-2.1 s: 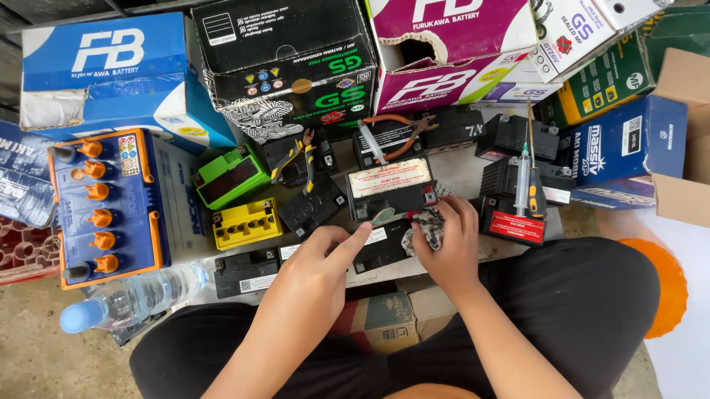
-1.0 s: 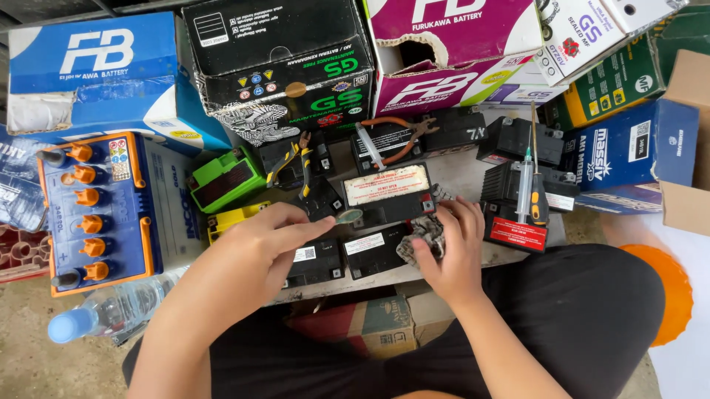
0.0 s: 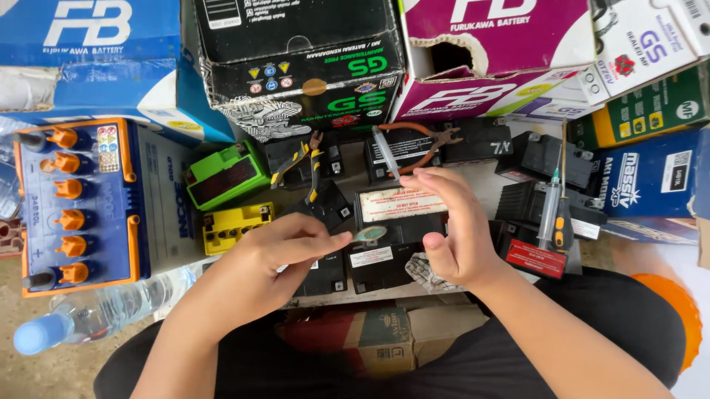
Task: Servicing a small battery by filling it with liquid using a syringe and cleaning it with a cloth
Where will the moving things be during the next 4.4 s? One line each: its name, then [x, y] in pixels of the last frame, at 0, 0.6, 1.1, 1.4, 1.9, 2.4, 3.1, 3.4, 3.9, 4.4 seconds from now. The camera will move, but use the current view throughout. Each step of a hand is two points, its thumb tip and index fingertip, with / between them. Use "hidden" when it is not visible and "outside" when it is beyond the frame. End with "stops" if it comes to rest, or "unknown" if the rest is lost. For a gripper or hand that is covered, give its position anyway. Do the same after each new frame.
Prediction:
green and white toothbrush: [355, 237] [350, 241] [323, 235] [351, 238] [350, 241] [328, 246] [346, 241] [322, 244] [328, 245] [350, 244]
left hand: [303, 270]/[349, 240] [291, 273]/[344, 245] [273, 269]/[314, 242] [307, 267]/[343, 239] [294, 278]/[347, 248] [300, 273]/[347, 248] [307, 264]/[343, 243] [294, 261]/[321, 248] [290, 264]/[320, 250] [311, 269]/[343, 253]
right hand: [424, 236]/[420, 177] [414, 231]/[414, 179] [410, 231]/[411, 179] [409, 229]/[413, 181] [407, 229]/[413, 182] [405, 228]/[412, 182] [408, 233]/[410, 179] [411, 236]/[417, 167] [452, 207]/[449, 137] [462, 204]/[460, 131]

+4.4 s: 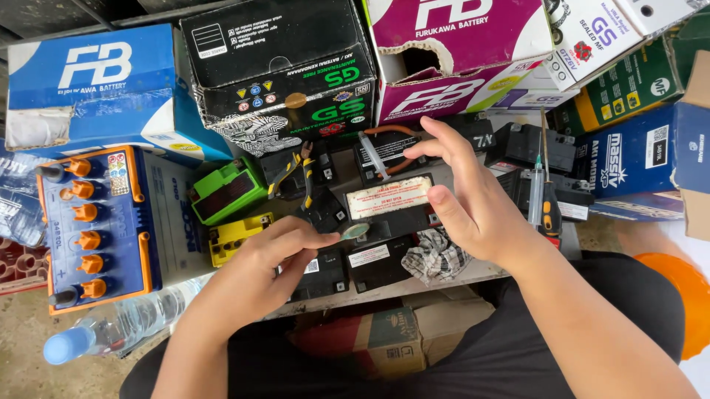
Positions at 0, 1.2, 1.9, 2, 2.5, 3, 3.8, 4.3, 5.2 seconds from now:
green and white toothbrush: [342, 236] [453, 261] [490, 243] [489, 238] [476, 228] [482, 230] [468, 231] [441, 227] [450, 178]
small black battery with white and red labels: [390, 208] [390, 208] [394, 210] [394, 212] [391, 209] [393, 209] [391, 207] [391, 207] [411, 218]
left hand: [308, 262]/[334, 244] [388, 259]/[346, 188] [378, 250]/[363, 185] [374, 251]/[363, 180] [371, 246]/[367, 178] [373, 247]/[372, 178] [378, 248]/[362, 183] [378, 249]/[345, 164] [377, 244]/[384, 209]
right hand: [432, 185]/[428, 122] [463, 302]/[466, 265] [509, 274]/[501, 239] [514, 266]/[503, 236] [514, 249]/[489, 222] [517, 247]/[491, 227] [488, 261]/[482, 233] [460, 255]/[451, 223] [439, 246]/[430, 189]

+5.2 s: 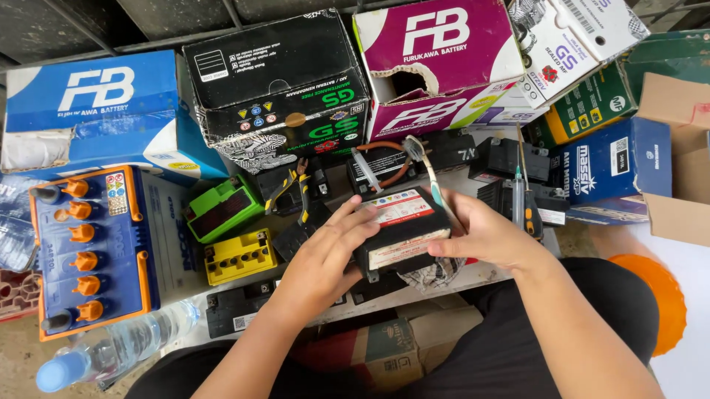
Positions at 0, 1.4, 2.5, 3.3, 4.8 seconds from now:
green and white toothbrush: [436, 191] [435, 249] [444, 260] [431, 245] [309, 260]
small black battery with white and red labels: [402, 229] [386, 223] [386, 220] [388, 223] [380, 223]
left hand: [371, 255]/[377, 221] [378, 269]/[339, 182] [373, 268]/[350, 193] [373, 270]/[351, 195] [326, 280]/[294, 240]
right hand: [429, 256]/[418, 201] [440, 282]/[439, 241] [446, 292]/[449, 256] [439, 290]/[439, 244] [403, 241]/[432, 193]

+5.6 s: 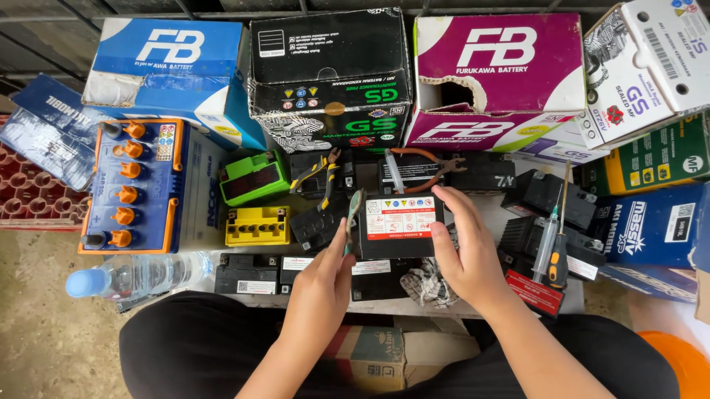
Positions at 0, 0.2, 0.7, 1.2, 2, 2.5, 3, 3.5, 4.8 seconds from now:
green and white toothbrush: [348, 238] [348, 266] [353, 247] [358, 228] [252, 198] [259, 207] stops
grey checkered cloth: [428, 285] [428, 285] [428, 285] [428, 285] [428, 285] [428, 285] [510, 273] [394, 262] [392, 261]
left hand: [347, 267]/[344, 219] [346, 298]/[348, 251] [349, 287]/[347, 240] [350, 272]/[354, 222] [258, 208]/[241, 180] [278, 205]/[254, 181] [374, 287]/[342, 201] [377, 269]/[366, 191] [375, 269]/[364, 192]
right hand: [433, 227]/[437, 191] [436, 225]/[437, 191] [437, 225]/[439, 190] [438, 226]/[440, 190] [439, 226]/[439, 188] [421, 311]/[480, 231] [496, 285]/[532, 252] [386, 281]/[394, 237] [383, 275]/[394, 238]

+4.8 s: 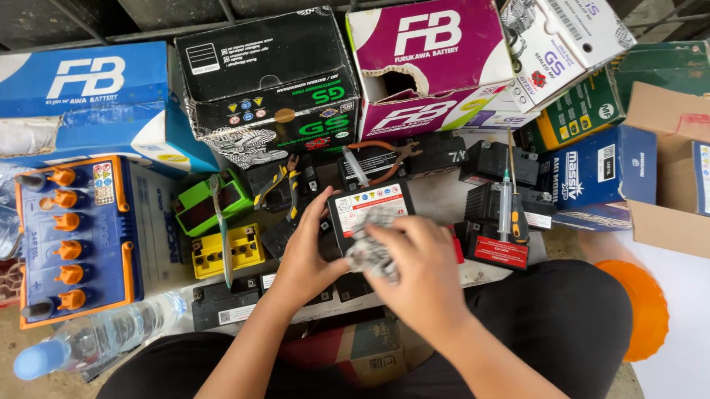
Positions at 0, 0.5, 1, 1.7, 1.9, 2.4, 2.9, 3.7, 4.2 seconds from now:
grey checkered cloth: [372, 248] [465, 198] [478, 244] [460, 233] [422, 228] [377, 231] [363, 187] [358, 234] [358, 219]
small black battery with white and red labels: [371, 209] [387, 208] [397, 204] [400, 209] [383, 205] [368, 202] [369, 239] [369, 201] [353, 206]
left hand: [357, 261]/[329, 190] [408, 255]/[372, 168] [410, 249]/[394, 168] [412, 257]/[387, 181] [393, 265]/[372, 183] [376, 266]/[356, 186] [386, 267]/[355, 188] [373, 263]/[354, 185] [375, 261]/[355, 184]
right hand: [366, 264]/[368, 226] [441, 199]/[450, 171] [467, 254]/[445, 220] [440, 262]/[432, 227] [411, 259]/[394, 215] [382, 261]/[361, 221] [363, 208]/[360, 172] [374, 258]/[350, 224] [372, 247]/[357, 212]

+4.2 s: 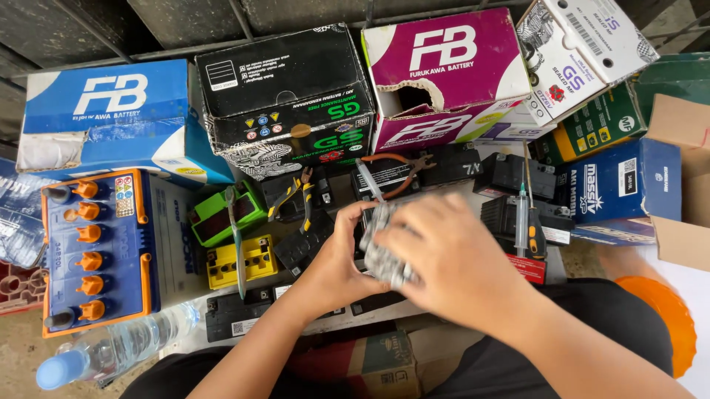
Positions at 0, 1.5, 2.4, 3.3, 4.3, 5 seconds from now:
grey checkered cloth: [384, 250] [393, 223] [405, 192] [377, 275] [419, 271] [394, 247]
small black battery with white and red labels: [372, 227] [387, 256] [395, 239] [390, 223] [390, 239] [376, 228]
right hand: [393, 272]/[378, 237] [400, 241]/[385, 209] [402, 207]/[398, 173] [388, 290]/[361, 272] [417, 293]/[406, 264] [396, 273]/[380, 230]

